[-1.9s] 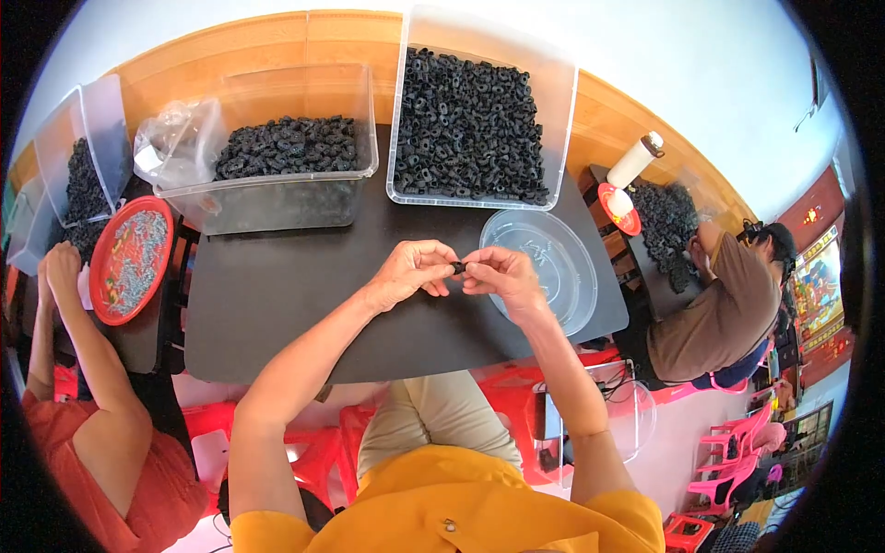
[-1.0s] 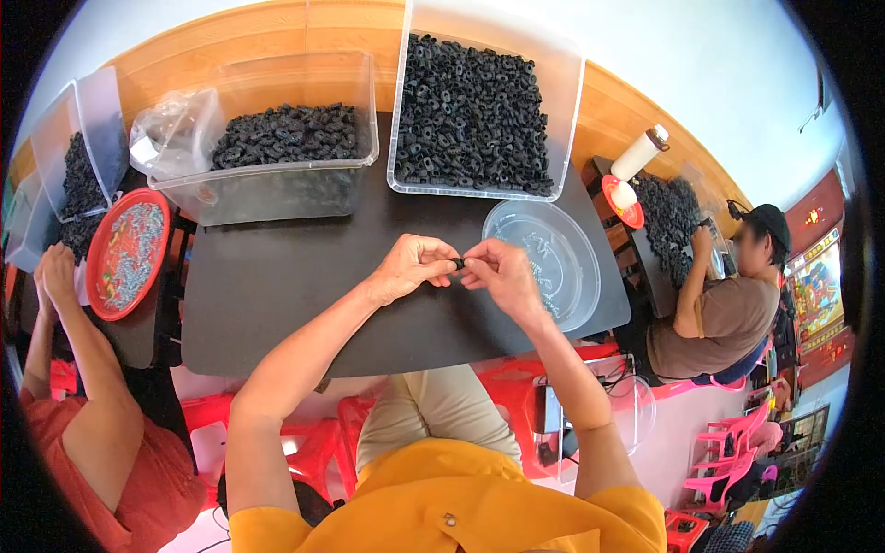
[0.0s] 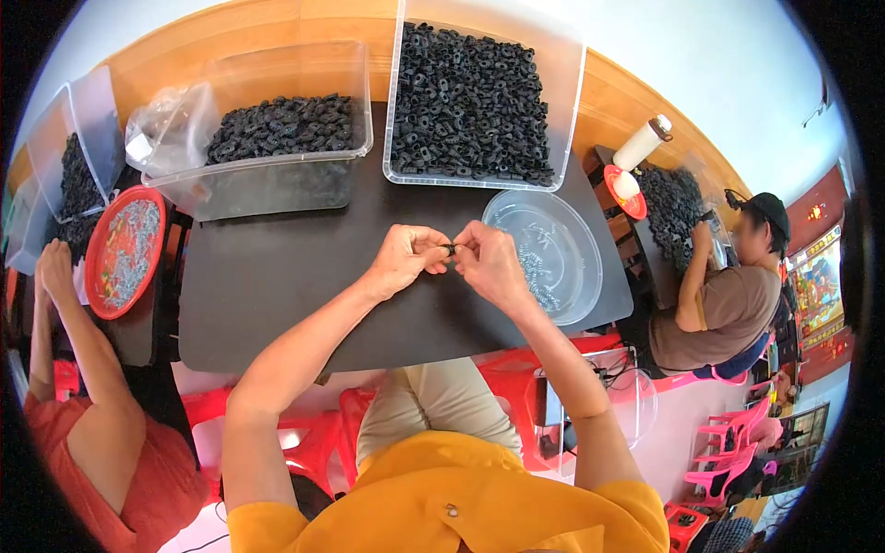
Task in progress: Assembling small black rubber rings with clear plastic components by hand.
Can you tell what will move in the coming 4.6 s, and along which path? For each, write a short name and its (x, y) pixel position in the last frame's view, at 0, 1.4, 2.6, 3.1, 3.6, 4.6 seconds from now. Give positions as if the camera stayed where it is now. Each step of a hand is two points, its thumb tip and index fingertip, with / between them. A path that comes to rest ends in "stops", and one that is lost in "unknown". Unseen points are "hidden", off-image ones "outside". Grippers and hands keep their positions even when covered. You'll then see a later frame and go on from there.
black rubber ring assembly: (451, 249) (441, 230) hidden hidden hidden hidden
left hand: (447, 250)/(451, 248) (431, 220)/(439, 226) (435, 225)/(442, 235) (435, 228)/(441, 237) (440, 229)/(447, 239) (442, 233)/(447, 242)
right hand: (461, 246)/(461, 246) (440, 236)/(448, 219) (578, 262)/(575, 259) (562, 219)/(559, 210) (538, 148)/(545, 141) (544, 129)/(538, 123)

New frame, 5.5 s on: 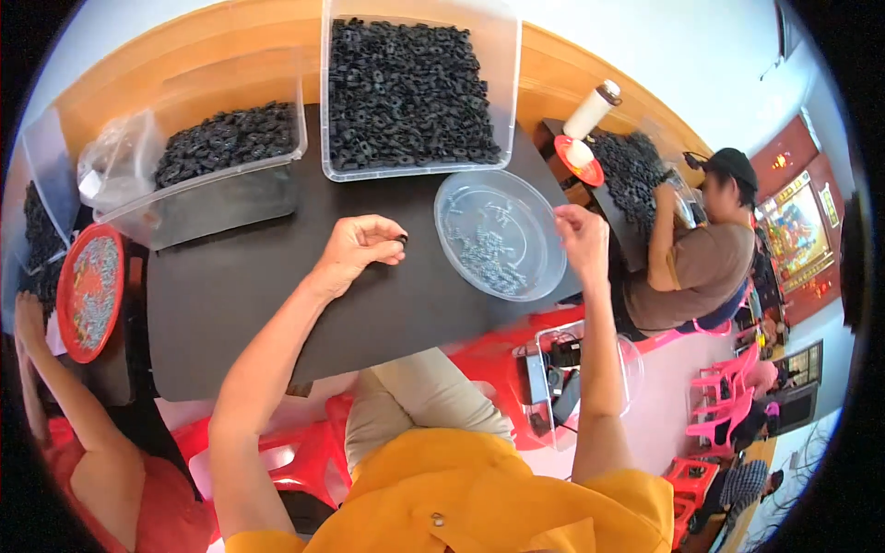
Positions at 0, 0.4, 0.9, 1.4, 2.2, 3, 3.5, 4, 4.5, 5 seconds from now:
small black rubber ring: hidden hidden hidden hidden hidden hidden (412, 105) (441, 186) (440, 223) (417, 238)
small clear spring-like component: hidden hidden (517, 222) (510, 208) (415, 237) hidden hidden hidden hidden hidden
right hand: (560, 219)/(558, 212) (546, 228)/(540, 219) (524, 220)/(525, 217) (518, 216)/(512, 208) (424, 239)/(425, 232) (435, 112)/(430, 110) (426, 112)/(416, 109) (445, 189)/(433, 179) (447, 227)/(439, 218) (425, 239)/(422, 233)

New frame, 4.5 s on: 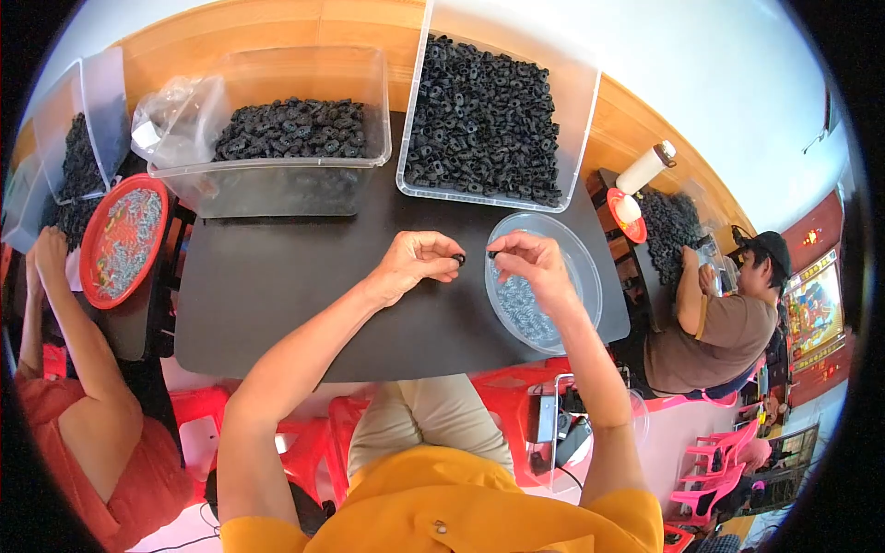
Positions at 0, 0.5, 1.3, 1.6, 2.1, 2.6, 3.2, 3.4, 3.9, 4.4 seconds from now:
small black rubber ring: (492, 254) (466, 264) (460, 267) (458, 263) (459, 261) hidden hidden hidden (460, 267) (460, 263)
left hand: (456, 261)/(459, 253) (456, 265)/(463, 256) (455, 271)/(457, 265) (457, 268)/(455, 264) (456, 266)/(457, 259) (455, 261)/(456, 263) (461, 258)/(460, 260) (460, 259)/(460, 260) (455, 268)/(453, 276) (453, 264)/(449, 275)
right hand: (498, 259)/(492, 249) (473, 267)/(471, 260) (472, 262)/(470, 261) (467, 261)/(460, 255) (455, 274)/(456, 253) (451, 275)/(449, 252) (446, 281)/(471, 261) (444, 281)/(468, 261) (453, 274)/(476, 268) (451, 270)/(475, 263)

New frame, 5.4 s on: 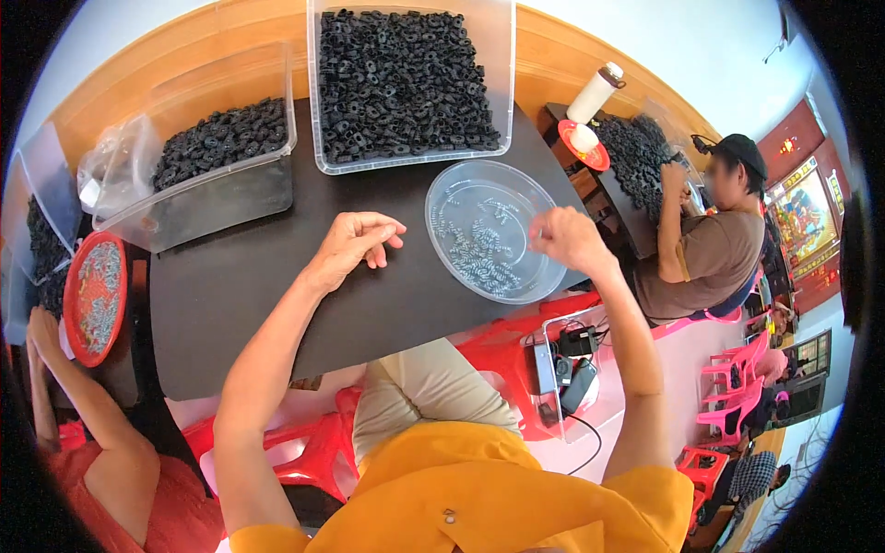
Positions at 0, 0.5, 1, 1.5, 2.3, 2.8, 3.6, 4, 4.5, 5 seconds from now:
small black rubber ring: hidden hidden hidden hidden hidden hidden hidden hidden (425, 119) (408, 241)
right hand: (534, 246)/(537, 236) (527, 261)/(518, 253) (540, 225)/(534, 220) (545, 222)/(543, 208) (512, 235)/(506, 224) (552, 204)/(551, 199) (533, 215)/(530, 210) (433, 138)/(430, 130) (425, 125)/(426, 119) (423, 245)/(418, 238)

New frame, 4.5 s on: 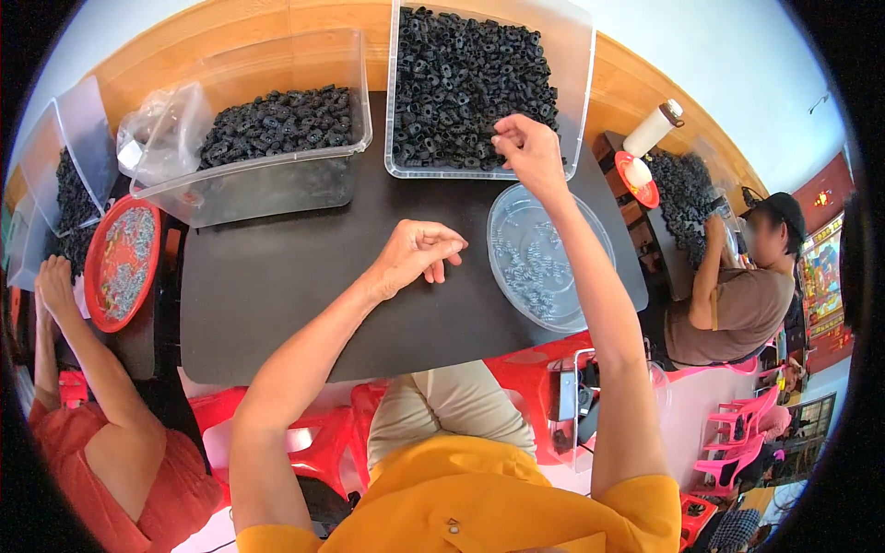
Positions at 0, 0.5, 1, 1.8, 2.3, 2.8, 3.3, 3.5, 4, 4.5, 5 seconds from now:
small black rubber ring: (496, 134) (467, 257) (461, 251) (460, 249) (464, 252) (463, 249) (463, 250) (463, 250) (463, 250) (461, 242) (467, 249)
small black rubber ring: hidden hidden hidden hidden hidden hidden hidden hidden (502, 119) (495, 230) (476, 250)
small clear spring-like component: hidden hidden hidden (550, 249) (471, 247) (469, 246) hidden hidden hidden hidden hidden
right hand: (495, 140)/(497, 134) (481, 262)/(478, 255) (580, 258)/(584, 250) (556, 258)/(552, 249) (479, 249)/(478, 241) (476, 248)/(477, 242) (502, 158)/(504, 152) (488, 136)/(492, 126) (505, 115)/(508, 113) (505, 230)/(498, 221) (486, 250)/(481, 242)

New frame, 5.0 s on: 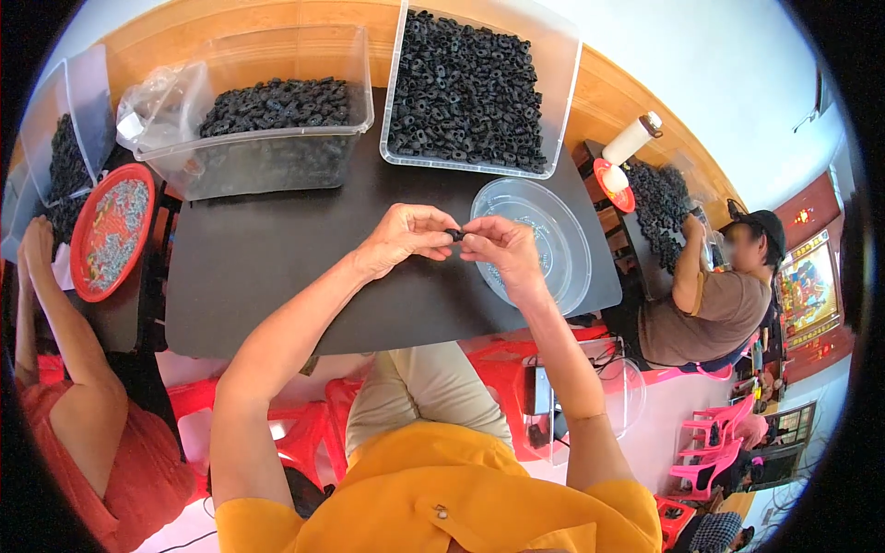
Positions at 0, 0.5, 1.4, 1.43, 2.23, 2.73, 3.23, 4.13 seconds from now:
small black rubber ring: (460, 235) (461, 237) (443, 229) (443, 229) (444, 227) (444, 226) (446, 223) hidden
left hand: (450, 236)/(458, 228) (451, 234)/(456, 230) (436, 231)/(437, 224) (436, 232)/(438, 225) (430, 231)/(428, 233) (438, 226)/(441, 228) (438, 221)/(441, 230) (438, 228)/(439, 238)
right hand: (471, 236)/(466, 228) (469, 238)/(466, 233) (457, 221)/(453, 215) (458, 220)/(454, 214) (430, 245)/(433, 219) (432, 241)/(453, 227) (441, 231)/(461, 222) (438, 239)/(456, 234)

